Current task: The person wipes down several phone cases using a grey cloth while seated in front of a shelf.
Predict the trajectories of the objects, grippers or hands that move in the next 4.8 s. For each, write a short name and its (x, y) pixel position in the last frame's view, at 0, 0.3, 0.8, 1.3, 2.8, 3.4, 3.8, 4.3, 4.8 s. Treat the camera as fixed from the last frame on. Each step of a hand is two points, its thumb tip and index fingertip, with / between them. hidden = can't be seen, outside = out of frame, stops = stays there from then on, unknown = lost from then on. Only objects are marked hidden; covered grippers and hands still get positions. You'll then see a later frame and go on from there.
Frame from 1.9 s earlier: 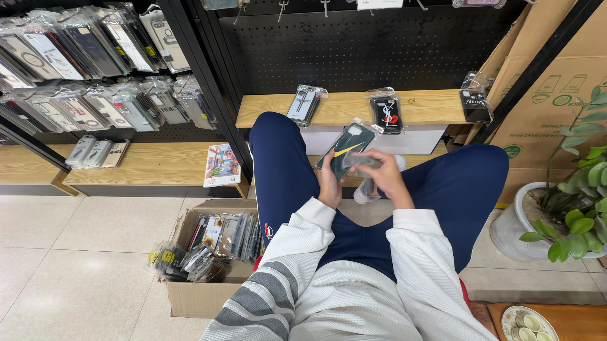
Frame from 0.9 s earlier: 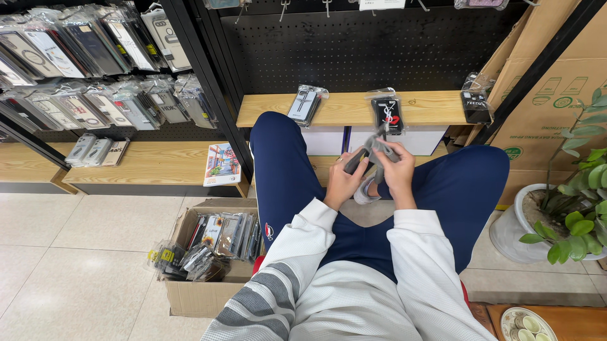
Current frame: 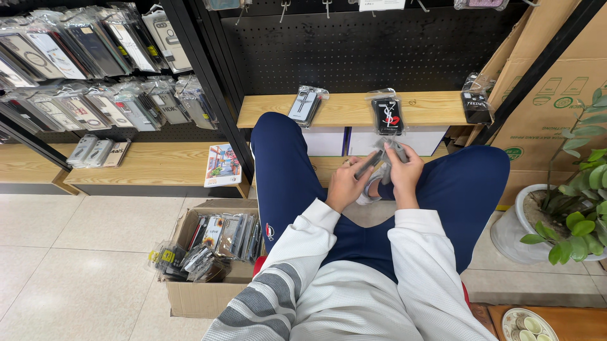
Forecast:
dark green phone case with yellow swoosh: (371, 161) (367, 151) (366, 146) (366, 148) (347, 149) (347, 150) (355, 153) (363, 154) (365, 164)
grey cloth: (393, 154) (366, 163) (371, 161) (380, 158) (364, 160) (358, 165) (379, 156) stops
left hand: (372, 170)/(374, 158) (359, 171)/(353, 175) (358, 170)/(359, 167) (363, 164)/(369, 143) (339, 149)/(343, 155) (336, 150)/(336, 158) (351, 150)/(354, 160) (362, 155)/(365, 166) (366, 174)/(372, 167)
right hand: (385, 147)/(391, 143) (356, 162)/(359, 153) (358, 157)/(362, 147) (371, 152)/(374, 144) (354, 160)/(358, 151) (347, 171)/(350, 158) (370, 153)/(375, 145) (378, 150)/(382, 142) (372, 152)/(377, 144)

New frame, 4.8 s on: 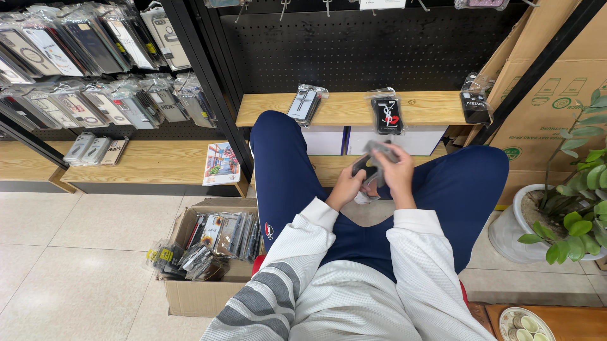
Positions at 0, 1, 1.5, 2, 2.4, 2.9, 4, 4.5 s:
dark green phone case with yellow swoosh: (366, 163) (365, 162) (366, 163) (359, 148) (357, 147) (357, 148) (368, 148) (370, 157)
grey cloth: (380, 155) (383, 156) (386, 155) (377, 155) (371, 157) (370, 158) stops
left hand: (368, 173)/(373, 166) (364, 174)/(372, 152) (372, 173)/(375, 154) (357, 156)/(334, 142) (347, 146)/(345, 141) (355, 147)/(355, 152) (363, 162)/(362, 151) (365, 168)/(367, 173)
right hand: (374, 151)/(378, 143) (375, 150)/(379, 144) (379, 149)/(384, 145) (369, 151)/(373, 144) (361, 157)/(365, 148) stops

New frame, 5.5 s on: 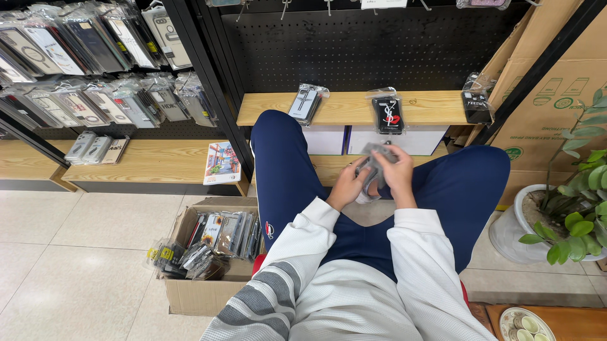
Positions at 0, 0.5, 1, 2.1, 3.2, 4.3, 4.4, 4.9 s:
dark green phone case with yellow swoosh: (366, 162) (374, 167) (344, 146) (382, 122) (388, 117) (390, 104) stops
grey cloth: (377, 158) (399, 151) (362, 167) (381, 151) (386, 147) (371, 157) (368, 159) (366, 169)
left hand: (369, 167)/(371, 158) (372, 164)/(375, 157) (343, 151)/(334, 140) (354, 153)/(346, 144) (363, 164)/(364, 160) (352, 155)/(353, 152) (348, 148)/(348, 147) (316, 121)/(304, 124)
right hand: (373, 151)/(378, 145) (392, 146)/(399, 143) (351, 155)/(353, 151) (388, 143)/(391, 147) (396, 133)/(395, 139) (377, 142)/(379, 141) (374, 144)/(375, 142) (366, 151)/(366, 151)

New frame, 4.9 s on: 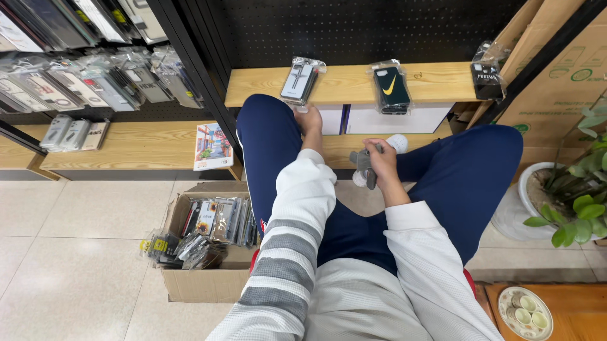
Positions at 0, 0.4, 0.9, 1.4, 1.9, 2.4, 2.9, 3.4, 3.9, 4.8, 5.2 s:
grey cloth: (363, 161) (362, 169) (361, 172) (359, 170) (349, 168) (343, 169) (341, 166) (341, 156) (341, 156) (381, 153) (391, 152)
pale blue Bentley phone case: (298, 80) (299, 79) (299, 79) (308, 72) (314, 63) (323, 68) (336, 66) (342, 62) (369, 17) (360, 145) (370, 149)
left hand: (308, 105)/(295, 107) (320, 98)/(303, 97) (318, 91)/(304, 96) (319, 81)/(316, 77) (315, 92)/(294, 86) (314, 97)/(307, 96) (328, 105)/(313, 92) (335, 95)/(330, 86) (350, 61)/(345, 36) (349, 153)/(341, 129) (354, 160)/(355, 142)
right hand: (364, 141)/(364, 141) (361, 150)/(360, 149) (361, 152)/(361, 152) (361, 152)/(360, 149) (348, 148)/(345, 146) (340, 152)/(337, 151) (333, 162)/(330, 157) (329, 153)/(329, 147) (337, 157)/(331, 144) (365, 149)/(373, 137) (377, 150)/(379, 138)

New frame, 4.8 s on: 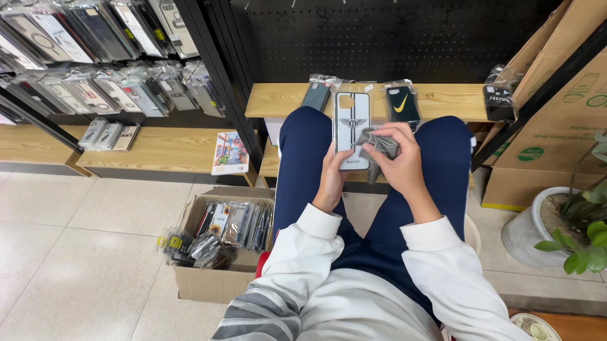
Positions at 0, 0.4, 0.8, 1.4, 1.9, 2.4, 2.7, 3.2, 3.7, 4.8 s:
grey cloth: (379, 148) (389, 148) (379, 161) (381, 163) (406, 142) (412, 137) (390, 152) (388, 150) (396, 147) (397, 145)
pale blue Bentley phone case: (353, 130) (363, 136) (356, 134) (359, 135) (373, 144) (379, 150) (371, 144) (373, 147) (375, 151) (377, 153)
left hand: (353, 148)/(348, 127) (357, 156)/(360, 141) (354, 153)/(355, 138) (354, 145)/(352, 138) (362, 152)/(363, 148) (369, 145)/(387, 151) (354, 145)/(367, 150) (347, 143)/(375, 153) (348, 145)/(380, 161) (342, 142)/(365, 147)
right hand: (366, 144)/(373, 133) (378, 146)/(379, 135) (365, 161)/(367, 149) (367, 164)/(367, 152) (389, 135)/(395, 127) (400, 135)/(405, 122) (381, 151)/(376, 138) (384, 152)/(377, 137) (390, 147)/(382, 133) (386, 147)/(384, 132)

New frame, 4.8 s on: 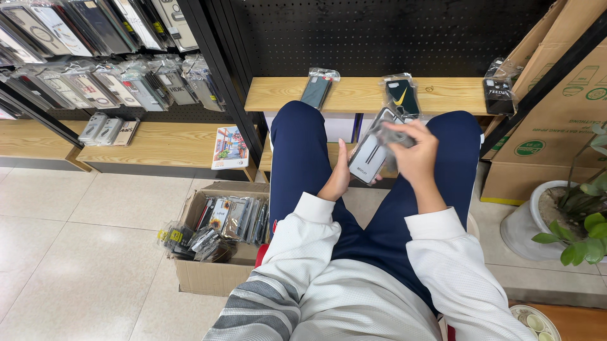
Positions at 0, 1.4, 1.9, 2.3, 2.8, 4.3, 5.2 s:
grey cloth: (396, 137) (405, 135) (413, 132) (413, 132) (406, 135) (411, 130) (372, 160)
left hand: (341, 134)/(364, 141) (353, 141)/(383, 155) (357, 146)/(384, 156) (356, 147)/(388, 160) (348, 140)/(378, 152) (355, 139)/(375, 152) (346, 133)/(357, 142)
right hand: (385, 140)/(383, 125) (390, 129)/(395, 119) (399, 128)/(403, 114) (400, 126)/(405, 114) (392, 130)/(396, 120) (396, 125)/(403, 115) (360, 161)/(359, 150)

